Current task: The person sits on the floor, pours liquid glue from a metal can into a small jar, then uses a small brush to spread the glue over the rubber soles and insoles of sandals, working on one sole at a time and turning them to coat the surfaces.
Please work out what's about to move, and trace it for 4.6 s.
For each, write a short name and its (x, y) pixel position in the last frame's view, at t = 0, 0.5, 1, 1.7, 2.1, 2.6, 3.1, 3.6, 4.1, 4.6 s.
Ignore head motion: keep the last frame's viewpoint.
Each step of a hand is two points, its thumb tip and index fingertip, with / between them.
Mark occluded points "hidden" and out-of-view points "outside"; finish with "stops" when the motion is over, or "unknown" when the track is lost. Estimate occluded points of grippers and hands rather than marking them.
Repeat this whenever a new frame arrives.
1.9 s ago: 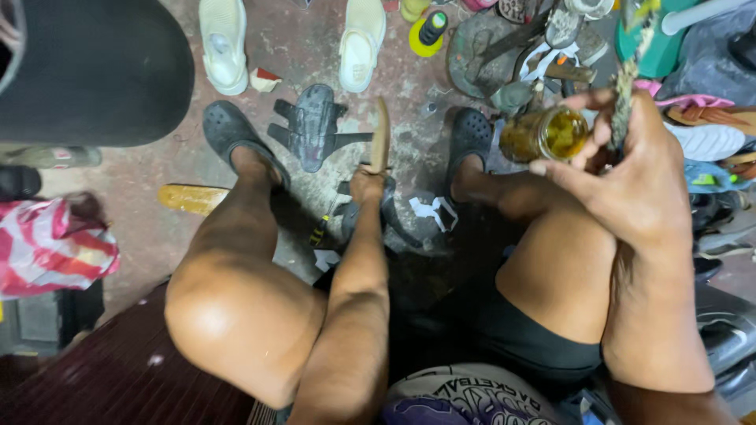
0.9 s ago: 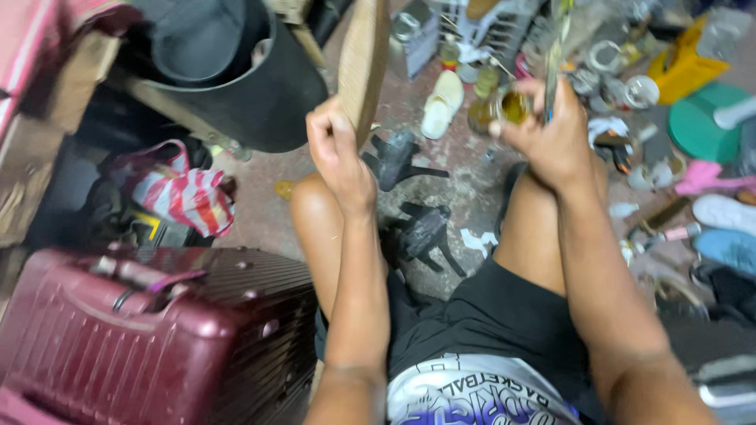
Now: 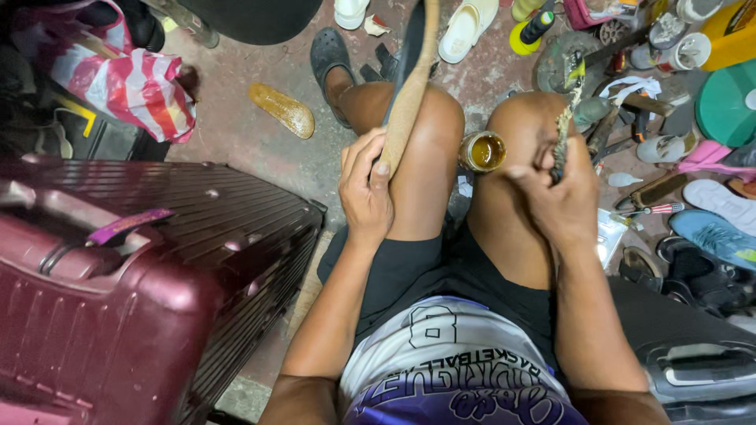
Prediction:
cork sandal sole with black top: (411, 80) (387, 97) (390, 94) (378, 91) (409, 103) (409, 102) (400, 100) (423, 95) (429, 95) (428, 85)
glue-crusted small brush: (565, 118) (558, 163) (516, 156) (582, 163) (608, 163) (571, 177) (551, 180) (582, 192) (500, 127) (494, 165)
left hand: (382, 160)/(382, 139) (367, 164)/(372, 161) (372, 164)/(378, 163) (347, 170)/(359, 172) (374, 180)/(384, 176) (364, 179)/(379, 175) (362, 180)/(376, 171) (385, 178)/(386, 177) (388, 189)/(390, 185) (385, 182)/(387, 179)
right hand: (511, 168)/(543, 150) (573, 182)/(592, 168) (519, 162)/(519, 150) (608, 187)/(612, 154) (616, 197)/(610, 165) (603, 201)/(577, 188) (585, 195)/(567, 186) (596, 217)/(597, 189) (513, 152)/(522, 120) (513, 182)/(512, 152)

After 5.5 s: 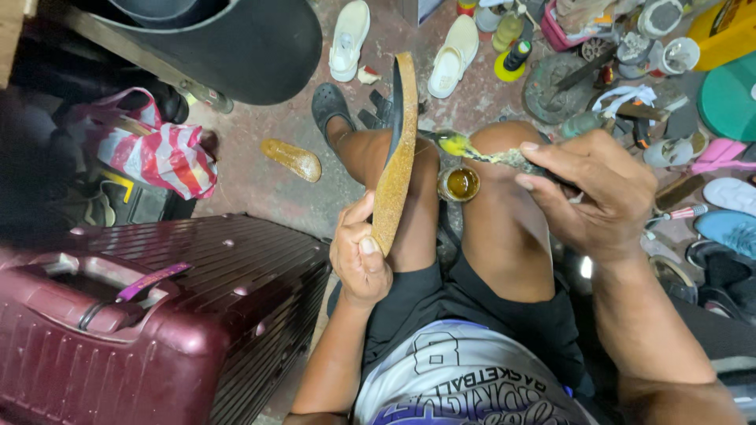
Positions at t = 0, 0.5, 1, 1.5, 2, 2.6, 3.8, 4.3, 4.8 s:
glue-crusted small brush: (508, 158) (486, 137) (491, 146) (484, 137) (489, 132) (458, 183) (458, 200) (462, 176) (468, 187)
left hand: (368, 237)/(371, 229) (373, 240)/(375, 234) (369, 235)/(370, 230) (372, 235)/(372, 230) (370, 234)/(371, 229) (372, 227)/(376, 224) (381, 212)/(385, 207) (378, 208)/(382, 209) (379, 208)/(384, 213)
right hand: (515, 170)/(532, 143) (505, 151)/(514, 126) (507, 160)/(517, 133) (501, 151)/(509, 125) (507, 144)/(515, 118) (479, 190)/(477, 165) (471, 215)/(461, 191) (479, 190)/(479, 172) (482, 205)/(480, 181)

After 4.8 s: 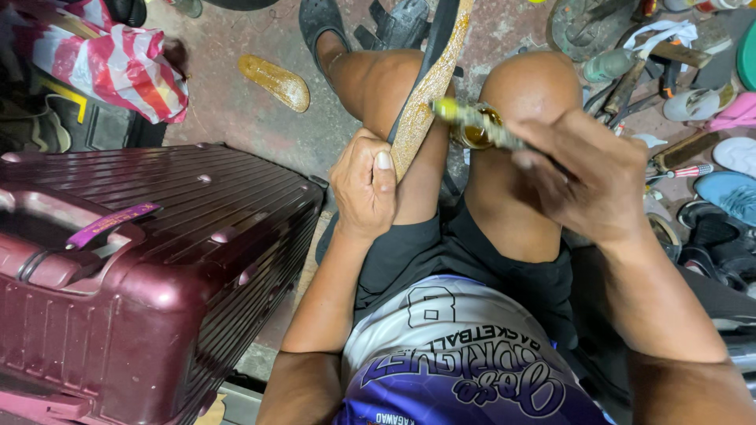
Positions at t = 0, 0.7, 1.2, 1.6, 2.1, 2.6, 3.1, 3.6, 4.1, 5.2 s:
cork sandal sole with black top: (432, 73) (431, 77) (436, 69) (432, 70) (439, 73) (438, 69) (436, 68) (435, 71) (432, 80) (418, 102)
glue-crusted small brush: (496, 131) (509, 137) (565, 156) (527, 165) (482, 147) (482, 128) (512, 101) (486, 116) (468, 145) (489, 166)
left hand: (384, 150)/(388, 156) (376, 152)/(385, 158) (379, 151)/(386, 156) (374, 150)/(384, 156) (382, 153)/(391, 159) (380, 151)/(391, 157) (379, 151)/(390, 156) (380, 152)/(390, 156) (380, 155)/(388, 156) (367, 152)/(386, 153)
right hand: (509, 154)/(514, 124) (518, 149)/(534, 152) (605, 148)/(589, 137) (559, 177)/(546, 165) (507, 159)/(504, 133) (500, 150)/(502, 123) (523, 121)/(534, 90) (499, 135)/(503, 105) (492, 159)/(482, 133) (512, 176)/(502, 150)

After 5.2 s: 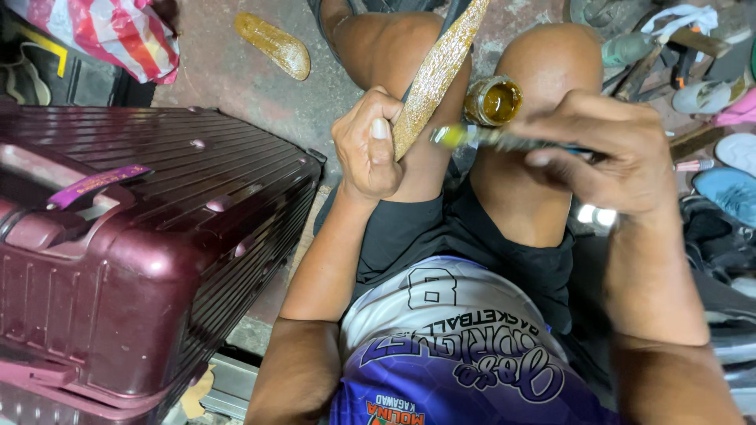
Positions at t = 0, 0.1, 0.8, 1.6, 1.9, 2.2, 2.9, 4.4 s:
cork sandal sole with black top: (439, 65) (432, 60) (411, 5) outside (435, 21) (427, 87) (325, 34) (448, 35)
glue-crusted small brush: (510, 141) (508, 106) (568, 55) (573, 76) (594, 84) (591, 69) (586, 116) (684, 138)
left hand: (382, 117)/(399, 122) (371, 112)/(391, 118) (300, 120)/(365, 118) (297, 109)/(377, 72) (328, 74)/outside (354, 110)/(320, 17) (287, 117)/(254, 114) (365, 130)/(357, 122)
right hand: (534, 152)/(527, 123) (516, 133)/(519, 102) (582, 101)/(526, 120) (467, 153)/(519, 139) (512, 155)/(553, 131) (545, 129)/(549, 89) (602, 143)/(636, 128) (692, 174)/(702, 127)

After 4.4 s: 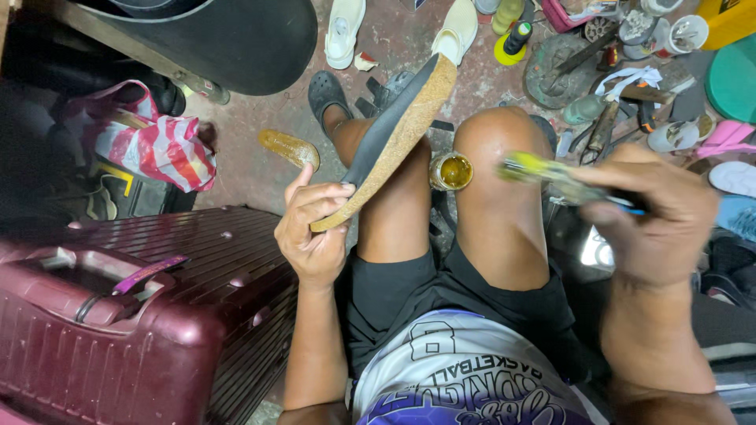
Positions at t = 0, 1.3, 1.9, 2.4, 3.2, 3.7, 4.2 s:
cork sandal sole with black top: (393, 139) (396, 156) (395, 157) (398, 165) (401, 175) (395, 162) (393, 159)
glue-crusted small brush: (573, 187) (508, 157) (522, 170) (515, 162) (497, 174) (480, 215) (485, 168)
left hand: (345, 211)/(336, 207) (356, 217)/(341, 219) (349, 215)/(336, 219) (355, 222)/(339, 227) (357, 238)/(344, 238) (351, 221)/(336, 224) (348, 224)/(333, 224)
right hand: (585, 212)/(585, 177) (520, 175)/(531, 152) (532, 183)/(546, 168) (536, 172)/(545, 158) (515, 183)/(519, 165) (494, 222)/(496, 194) (498, 184)/(505, 161)

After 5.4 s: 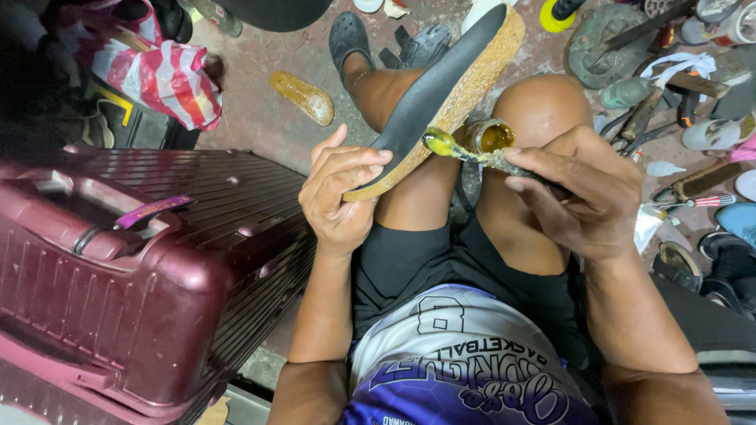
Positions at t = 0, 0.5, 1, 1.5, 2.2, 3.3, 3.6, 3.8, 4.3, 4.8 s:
cork sandal sole with black top: (443, 100) (439, 99) (438, 103) (431, 94) (396, 93) (442, 70) (443, 68) (442, 70) (438, 78) (440, 82)
glue-crusted small brush: (499, 161) (475, 182) (464, 188) (502, 167) (600, 163) (495, 182) (508, 157) (498, 168) (544, 128) (491, 178)
left hand: (385, 176)/(370, 175) (386, 174)/(374, 174) (389, 173)/(374, 173) (381, 167)/(368, 164) (351, 171)/(340, 166) (400, 151)/(386, 145) (398, 154)/(385, 148) (397, 156)/(383, 149) (390, 161)/(375, 158) (388, 160)/(379, 156)
right hand: (508, 178)/(519, 151) (492, 196)/(493, 171) (487, 200)/(483, 175) (509, 184)/(519, 153) (622, 189)/(626, 165) (515, 201)/(514, 172) (516, 178)/(524, 150) (514, 191)/(518, 162) (541, 153)/(568, 126) (504, 195)/(505, 163)

